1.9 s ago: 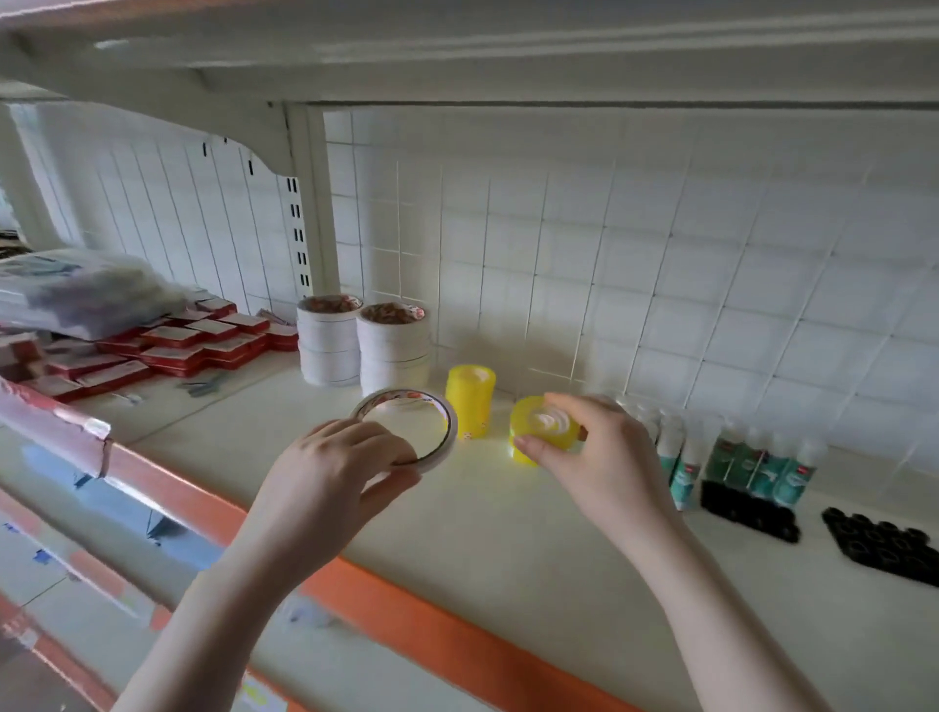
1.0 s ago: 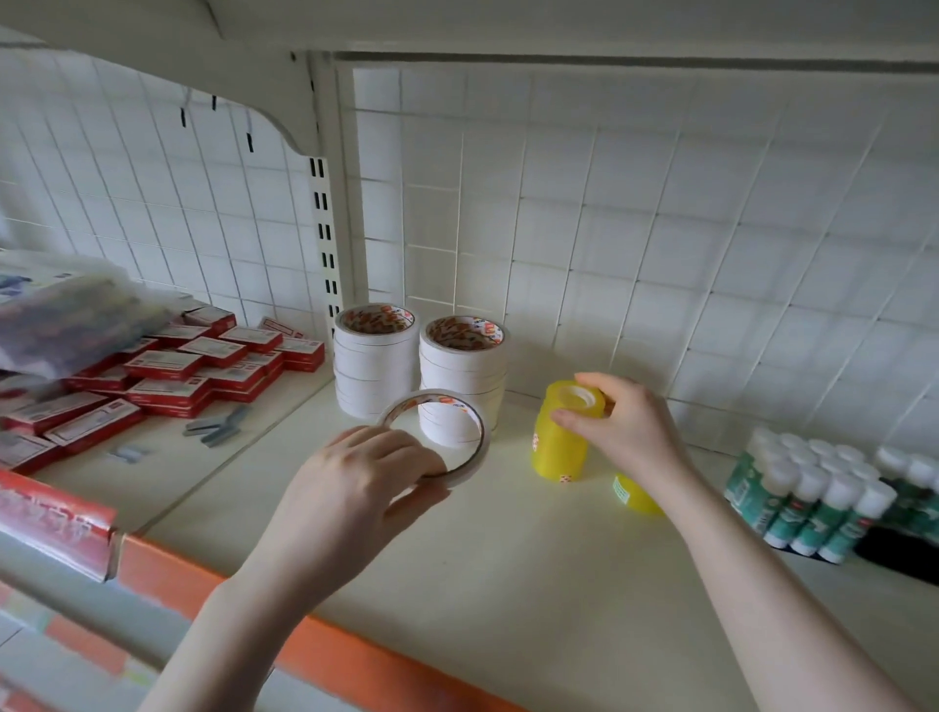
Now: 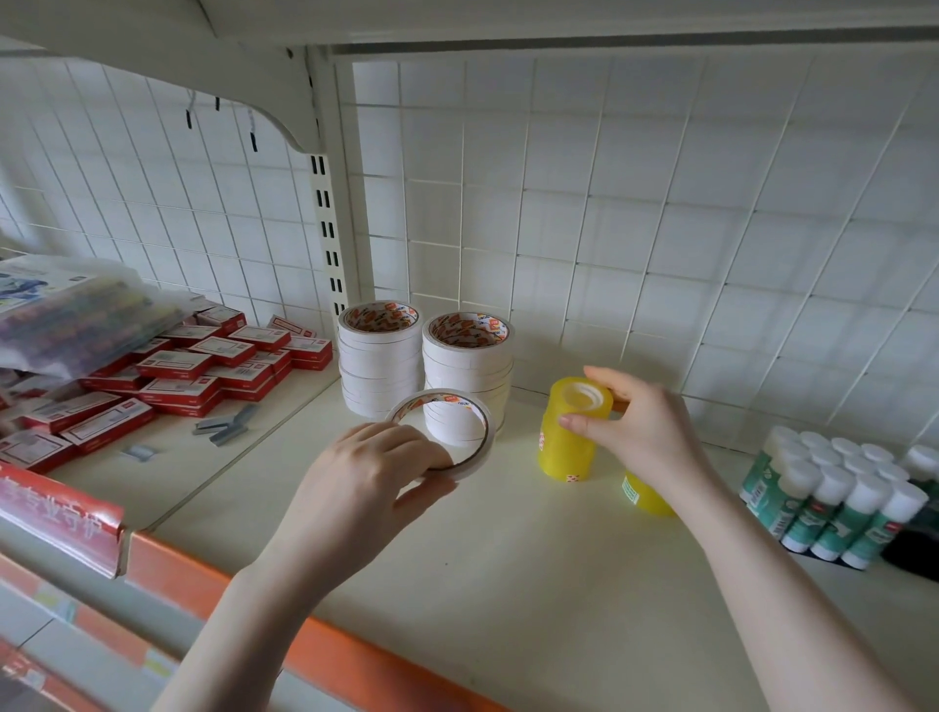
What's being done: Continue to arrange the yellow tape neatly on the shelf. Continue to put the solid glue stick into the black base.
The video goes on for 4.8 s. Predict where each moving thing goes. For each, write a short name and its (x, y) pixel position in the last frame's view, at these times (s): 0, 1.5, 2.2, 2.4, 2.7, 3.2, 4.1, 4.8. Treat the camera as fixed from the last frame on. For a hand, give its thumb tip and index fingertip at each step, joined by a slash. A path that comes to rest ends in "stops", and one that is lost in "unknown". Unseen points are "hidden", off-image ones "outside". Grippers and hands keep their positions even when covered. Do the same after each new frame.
white tape roll: (439, 433) (349, 317) (380, 310) (381, 310) (376, 309) (376, 308) hidden hidden
left hand: (453, 473)/(442, 473) (350, 354)/(350, 350) (386, 329)/(383, 328) (382, 329)/(382, 327) (378, 329)/(379, 330) (368, 332)/(385, 317) outside outside
right hand: (557, 419)/(581, 363) (476, 425)/(480, 412) (461, 437)/(460, 423) (461, 440)/(462, 422) (461, 440)/(460, 420) (477, 441)/(489, 429) outside unknown

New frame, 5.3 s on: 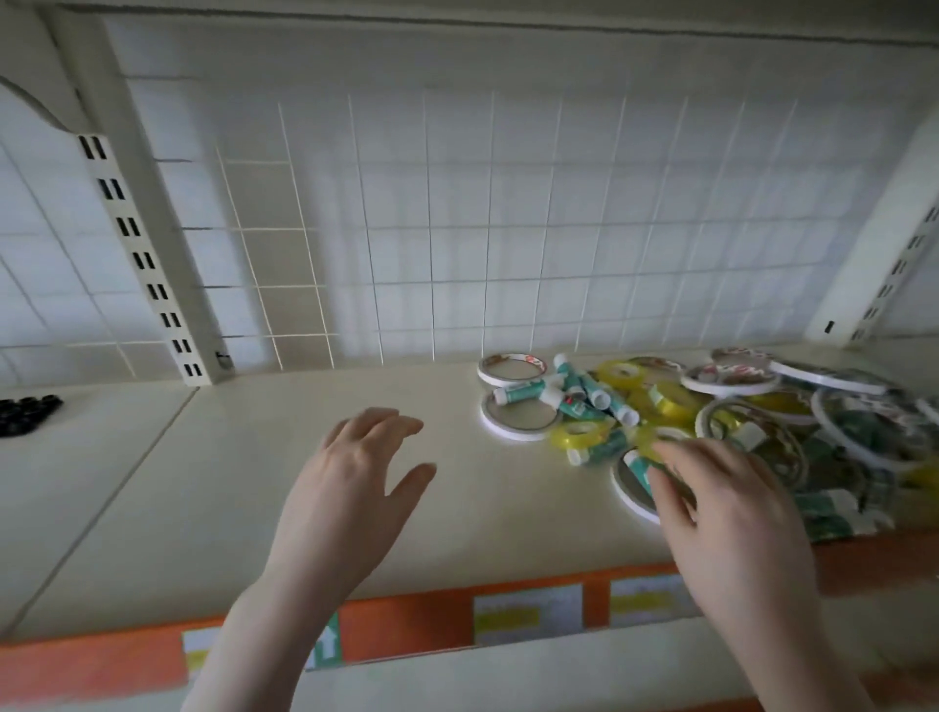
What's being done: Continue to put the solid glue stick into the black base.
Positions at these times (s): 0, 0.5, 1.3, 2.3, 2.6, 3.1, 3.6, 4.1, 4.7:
small yellow tape roll: (580, 433) (580, 433) (565, 459) (475, 450) (476, 452) (474, 450) (416, 447) (90, 501) outside
green and white glue stick: (618, 407) (618, 407) (618, 407) (610, 395) (616, 402) (620, 377) (562, 394) (248, 457) outside
left hand: (428, 463)/(420, 422) (544, 424)/(539, 386) (604, 465)/(573, 456) (512, 451)/(498, 406) (513, 456)/(498, 414) (506, 457)/(493, 417) (452, 454)/(435, 406) (116, 518)/(104, 453) outside
right hand: (664, 476)/(666, 456) (680, 438)/(680, 416) (684, 435)/(688, 411) (614, 397)/(611, 393) (630, 406)/(634, 407) (622, 389)/(623, 373) (552, 385)/(564, 360) (234, 450)/(247, 436) outside

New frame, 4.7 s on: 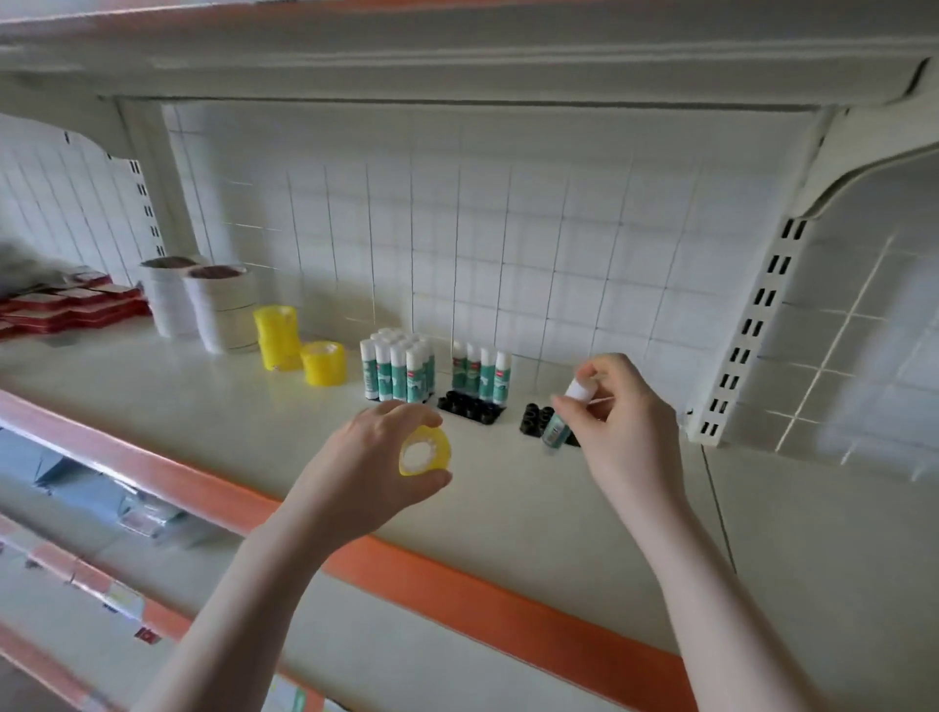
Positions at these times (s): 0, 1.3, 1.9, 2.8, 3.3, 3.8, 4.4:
small yellow tape roll: (423, 452) (348, 401) (346, 406) (331, 398) (258, 359) (233, 307) (277, 304)
green and white glue stick: (568, 413) (448, 366) stops
left hand: (452, 471)/(443, 413) (367, 413)/(370, 376) (364, 417)/(368, 381) (349, 408)/(351, 372) (277, 372)/(278, 339) (240, 319)/(255, 289) (283, 310)/(295, 291)
right hand: (555, 397)/(577, 387) (451, 354)/(452, 348) (455, 352)/(454, 356) (452, 354)/(451, 353) (363, 378)/(362, 365) (307, 396)/(303, 387) (315, 405)/(311, 390)

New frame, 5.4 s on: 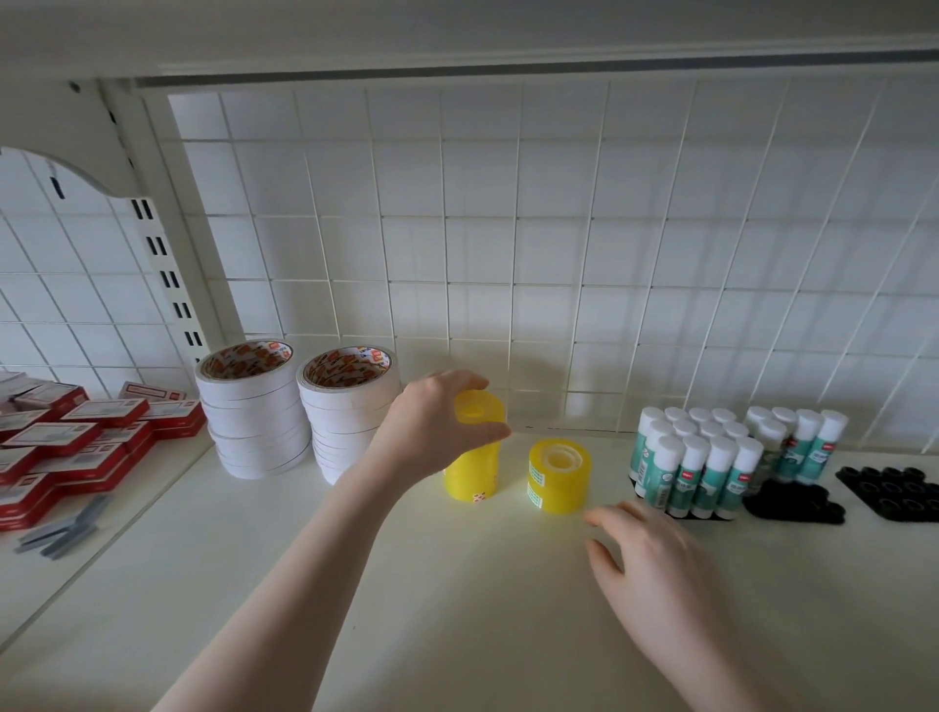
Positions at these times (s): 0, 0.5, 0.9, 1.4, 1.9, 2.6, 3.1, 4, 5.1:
left hand: (506, 423)/(488, 373) (503, 425)/(483, 376) (525, 509)/(486, 439) outside/(825, 552) outside outside outside outside outside
right hand: (596, 572)/(590, 541) (606, 564)/(604, 542) (704, 605)/(715, 564) outside outside outside outside outside outside

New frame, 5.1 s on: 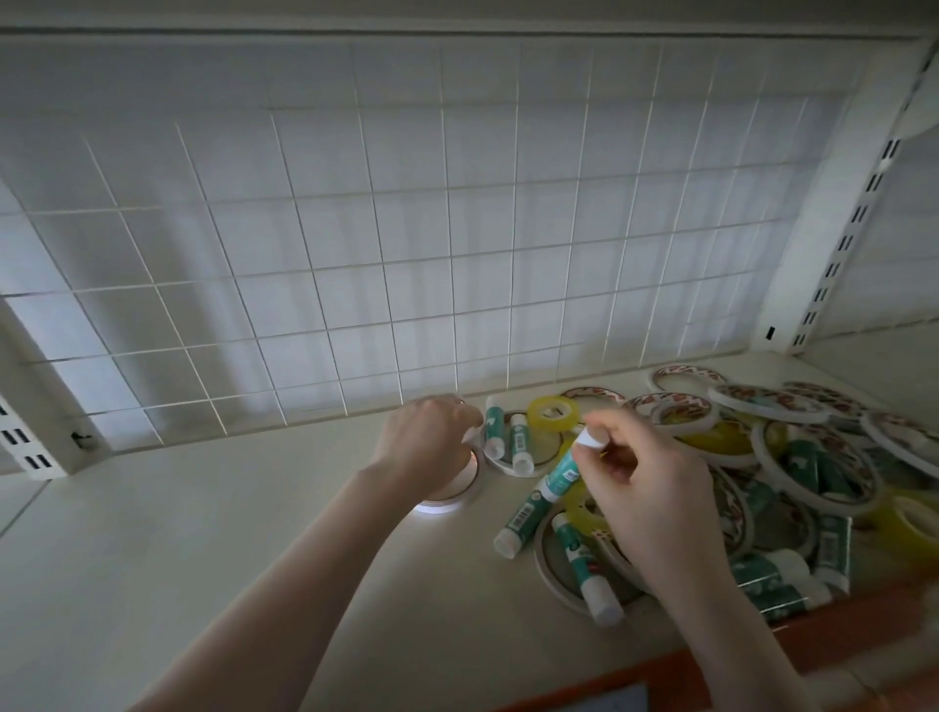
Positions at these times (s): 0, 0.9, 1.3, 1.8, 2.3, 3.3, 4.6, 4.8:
green and white glue stick: (571, 464) (111, 603) outside outside outside outside outside outside
green and white glue stick: (471, 435) outside outside outside outside outside outside outside
left hand: (464, 434)/(477, 421) (1, 570)/outside outside outside outside outside outside outside
right hand: (579, 448)/(582, 433) (227, 521)/(215, 504) outside outside outside outside outside outside

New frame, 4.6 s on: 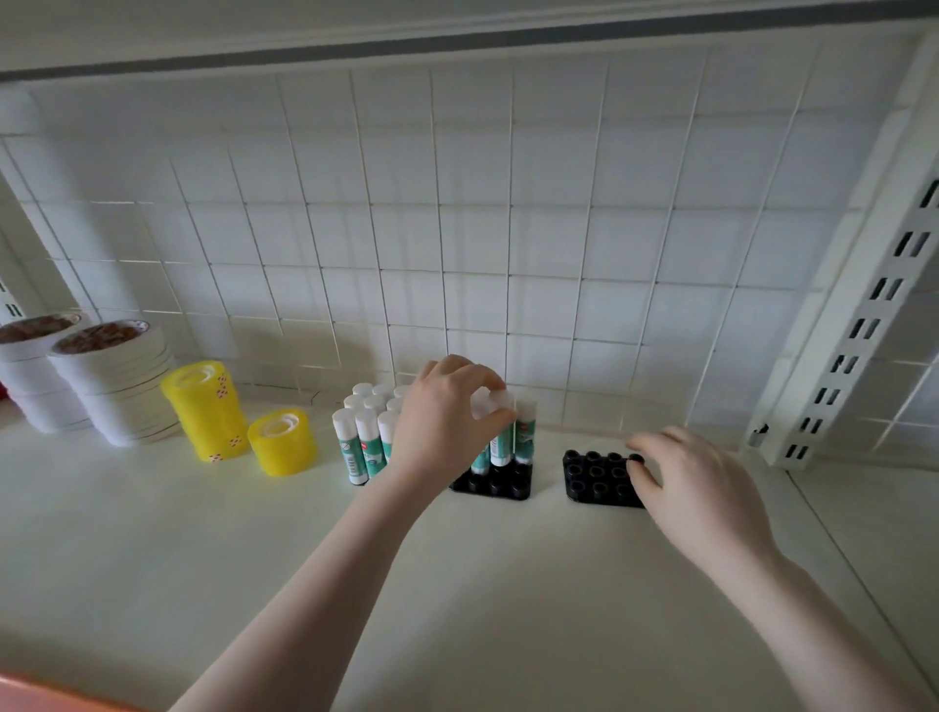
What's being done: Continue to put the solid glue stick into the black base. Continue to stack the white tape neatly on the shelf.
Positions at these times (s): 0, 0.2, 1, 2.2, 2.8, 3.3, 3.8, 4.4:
green and white glue stick: (502, 430) (504, 435) (506, 438) (603, 508) hidden hidden hidden hidden
left hand: (510, 405)/(500, 387) (513, 412)/(505, 390) (502, 423)/(505, 413) (870, 642)/(828, 574) outside outside outside outside
right hand: (641, 463)/(636, 457) (641, 455)/(634, 448) (637, 449)/(628, 440) outside outside outside outside outside

